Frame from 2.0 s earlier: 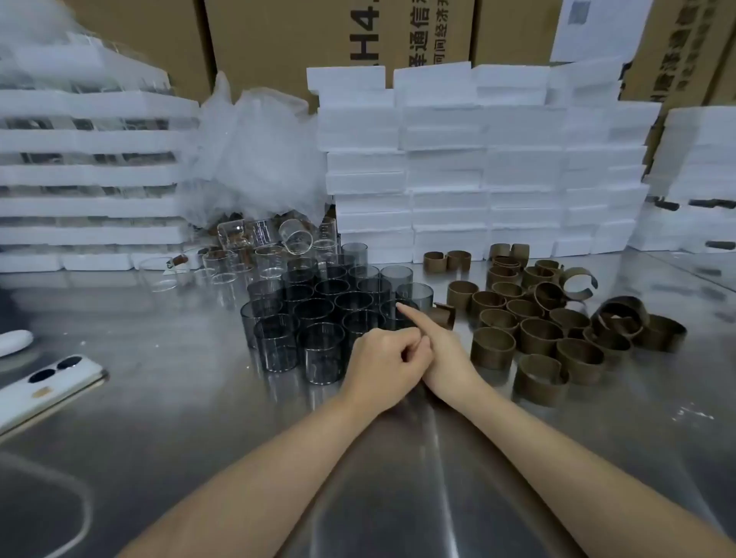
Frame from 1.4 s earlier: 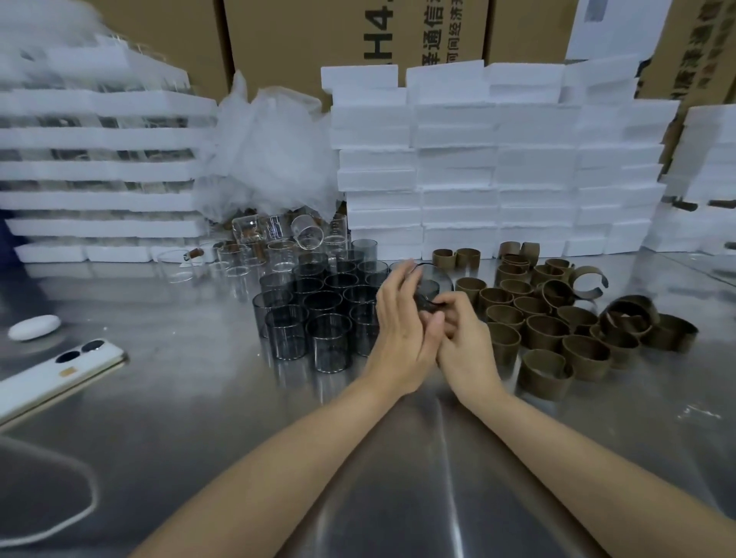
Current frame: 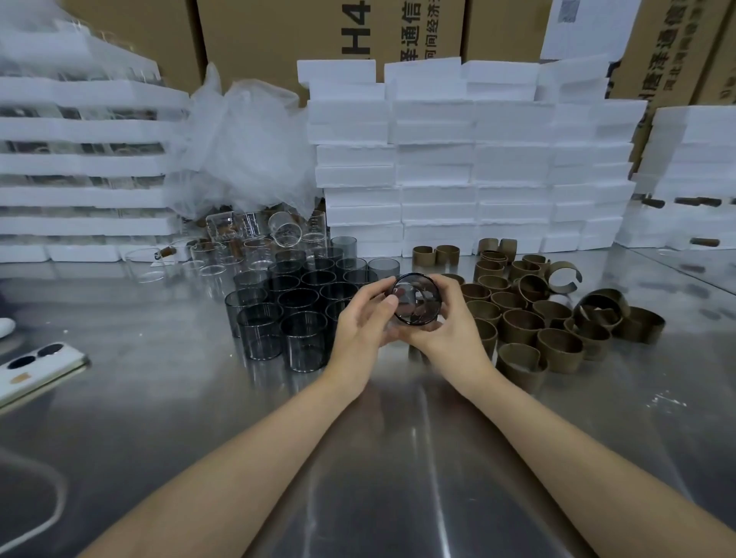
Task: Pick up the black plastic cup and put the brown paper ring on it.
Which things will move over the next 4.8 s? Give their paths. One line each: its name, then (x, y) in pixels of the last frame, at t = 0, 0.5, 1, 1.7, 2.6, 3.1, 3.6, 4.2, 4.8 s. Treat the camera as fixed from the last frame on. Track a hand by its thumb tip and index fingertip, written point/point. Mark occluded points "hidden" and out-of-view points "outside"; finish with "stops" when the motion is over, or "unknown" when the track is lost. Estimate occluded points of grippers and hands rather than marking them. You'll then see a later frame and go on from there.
dark translucent plastic cup: (415, 299) (407, 321) (400, 316) (413, 305) (409, 303) (411, 305) (394, 308) (391, 313) (399, 312)
left hand: (391, 301)/(396, 285) (405, 296)/(398, 285) (429, 333)/(403, 285) (393, 296)/(392, 279) (426, 321)/(409, 276) (402, 287)/(409, 277) (429, 313)/(408, 281) (362, 274)/(403, 292) (378, 282)/(404, 289)
right hand: (387, 329)/(417, 278) (392, 336)/(406, 288) (400, 333)/(408, 290) (391, 333)/(415, 286) unknown

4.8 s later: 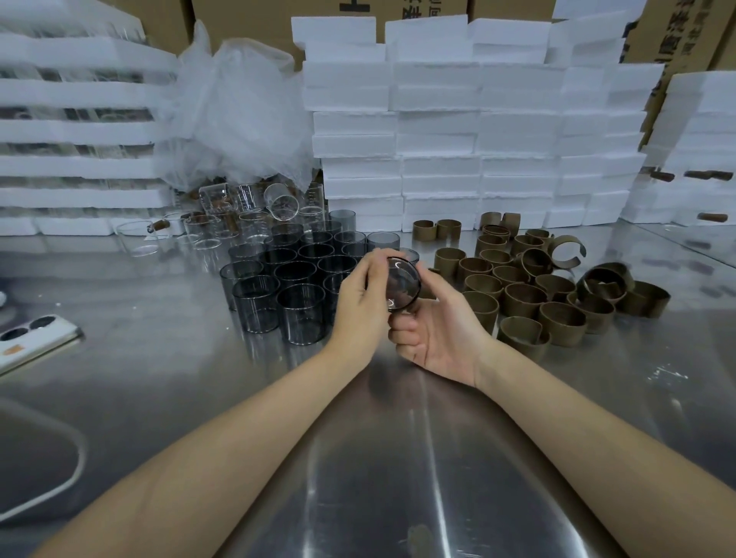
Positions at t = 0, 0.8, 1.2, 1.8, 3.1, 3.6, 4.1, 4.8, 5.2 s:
dark translucent plastic cup: (399, 284) (407, 292) (410, 287) (403, 283) (420, 288) (410, 283) (408, 282) (413, 299) (415, 288)
brown paper ring: (432, 277) (432, 277) (432, 277) (432, 277) (432, 277) (432, 277) (434, 279) (471, 233) (452, 249)
left hand: (377, 253)/(404, 261) (420, 282)/(392, 229) (422, 264)/(430, 273) (421, 275)/(412, 273) (406, 264)/(421, 273) (387, 262)/(394, 237) (427, 281)/(396, 240) (425, 277)/(418, 264) (413, 284)/(414, 261)
right hand: (409, 261)/(392, 318) (402, 304)/(404, 285) (405, 332)/(399, 278) (398, 298)/(405, 235) (416, 321)/(427, 325) (422, 308)/(420, 307) (410, 320)/(404, 306) (451, 250)/(457, 248) (432, 264)/(464, 219)

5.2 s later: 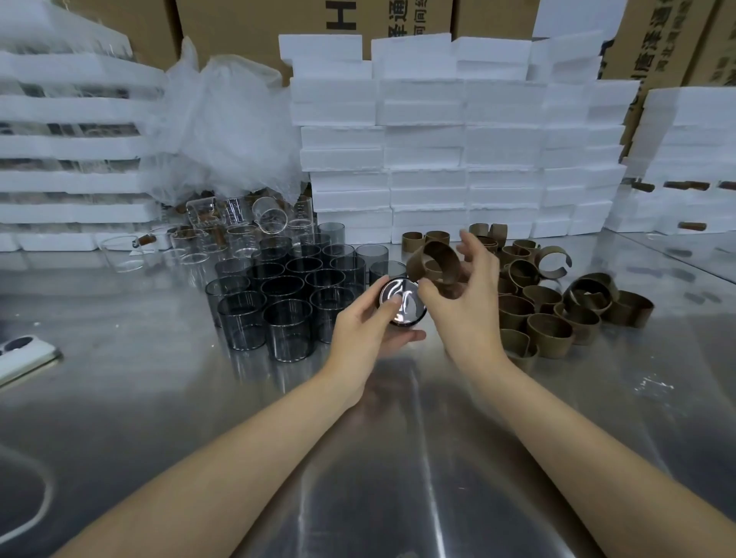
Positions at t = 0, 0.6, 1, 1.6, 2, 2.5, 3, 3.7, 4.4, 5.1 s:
dark translucent plastic cup: (403, 303) (399, 290) (399, 296) (398, 301) (405, 297) (410, 296) (409, 302) (421, 291) (400, 293) (409, 318)
brown paper ring: (438, 263) (406, 272) (403, 280) (403, 286) (406, 287) (410, 281) (409, 304) (405, 287) (400, 293) (407, 320)
left hand: (401, 299)/(401, 276) (399, 289)/(395, 270) (400, 298)/(390, 271) (390, 307)/(390, 279) (393, 307)/(396, 275) (391, 280)/(407, 281) (391, 282)/(408, 290) (409, 300)/(395, 268) (397, 324)/(374, 267) (385, 320)/(397, 289)
right hand: (420, 279)/(450, 233) (397, 306)/(399, 254) (424, 281)/(405, 266) (421, 281)/(399, 272) (423, 278)/(410, 264) (435, 266)/(402, 276) (425, 276)/(404, 284) (437, 273)/(408, 272) (418, 270)/(408, 262) (417, 283)/(419, 294)

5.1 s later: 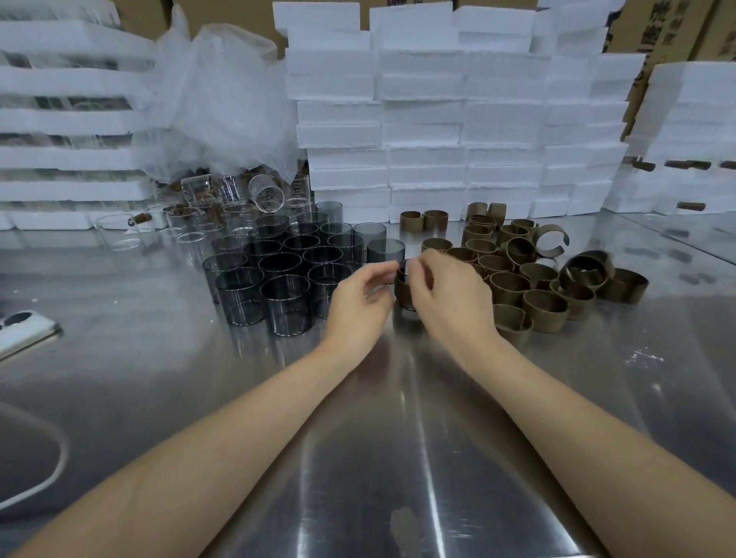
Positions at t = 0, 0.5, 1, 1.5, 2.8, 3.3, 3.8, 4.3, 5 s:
dark translucent plastic cup: (406, 290) (421, 260) (401, 229) stops
brown paper ring: (404, 292) (421, 264) (401, 233) stops
dark translucent plastic cup: (385, 253) (385, 253) (384, 256) (397, 263) (397, 305) (404, 290) (423, 276) (423, 281) (407, 285)
left hand: (383, 295)/(395, 265) (377, 299)/(399, 281) (379, 307)/(406, 287) (400, 271)/(397, 253) (420, 280)/(390, 271) (427, 305)/(403, 268) (424, 293)/(422, 265) (392, 265)/(403, 252) (423, 289)/(412, 240)
right hand: (414, 258)/(417, 270) (410, 291)/(419, 275) (394, 286)/(393, 251) (393, 289)/(409, 254) (396, 314)/(383, 268) (388, 309)/(388, 268) (428, 325)/(401, 267) (421, 323)/(397, 270) (417, 245)/(368, 289)

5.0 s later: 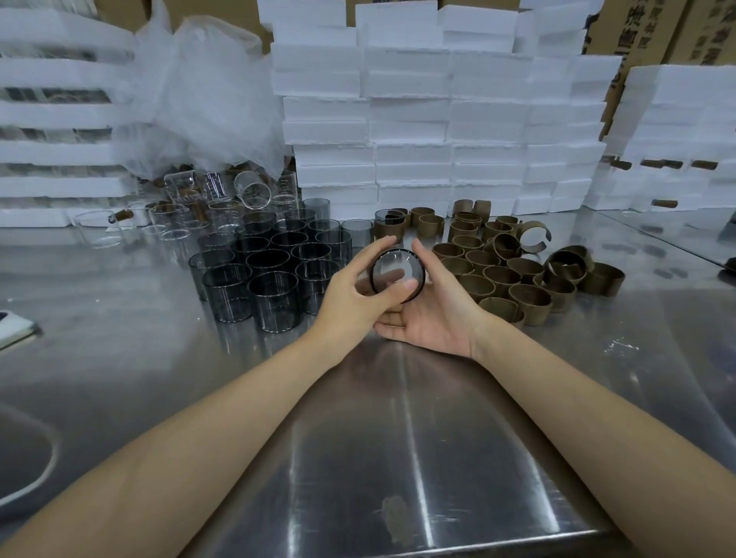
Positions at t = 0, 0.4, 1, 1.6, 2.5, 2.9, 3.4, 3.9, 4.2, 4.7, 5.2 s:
dark translucent plastic cup: (397, 276) (396, 277) (389, 279) (387, 270) (387, 274) (396, 266) (429, 278) (397, 282) (403, 279) (388, 269) (404, 274)
left hand: (412, 283)/(400, 235) (384, 251)/(392, 233) (413, 273)/(403, 252) (396, 243)/(399, 250) (369, 239)/(391, 249) (396, 255)/(399, 238) (423, 265)/(438, 255) (413, 262)/(400, 253) (425, 265)/(429, 265) (408, 249)/(407, 259) (407, 264)/(397, 267)
right hand: (405, 240)/(357, 284) (404, 241)/(365, 292) (399, 244)/(359, 292) (402, 253)/(384, 284) (395, 256)/(371, 295) (411, 249)/(384, 286) (402, 288)/(409, 274) (388, 320)/(401, 282) (416, 304)/(401, 238) (414, 292)/(400, 248) (400, 294)/(411, 228)

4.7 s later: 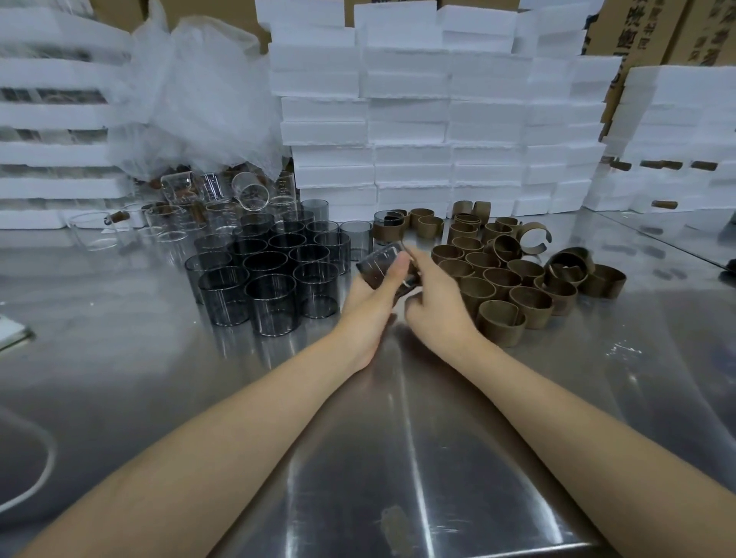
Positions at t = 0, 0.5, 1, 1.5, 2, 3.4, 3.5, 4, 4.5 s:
dark translucent plastic cup: (388, 272) (404, 277) (391, 273) (394, 273) (406, 268) (405, 289) (405, 286) (406, 292) (401, 287)
brown paper ring: (454, 269) (454, 269) (454, 269) (443, 276) (439, 296) (413, 277) (413, 279) (409, 274) (405, 262)
left hand: (408, 252)/(406, 261) (407, 267)/(397, 270) (379, 244)/(387, 264) (408, 260)/(385, 263) (427, 287)/(384, 246) (420, 317)/(408, 253) (420, 307)/(412, 252) (405, 264)/(409, 262) (388, 270)/(399, 257)
right hand: (413, 295)/(400, 250) (400, 297)/(411, 230) (397, 308)/(384, 298) (451, 277)/(443, 262) (446, 290)/(445, 288) (423, 254)/(404, 238) (426, 257)/(403, 241) (418, 247)/(407, 241) (429, 263)/(404, 232)

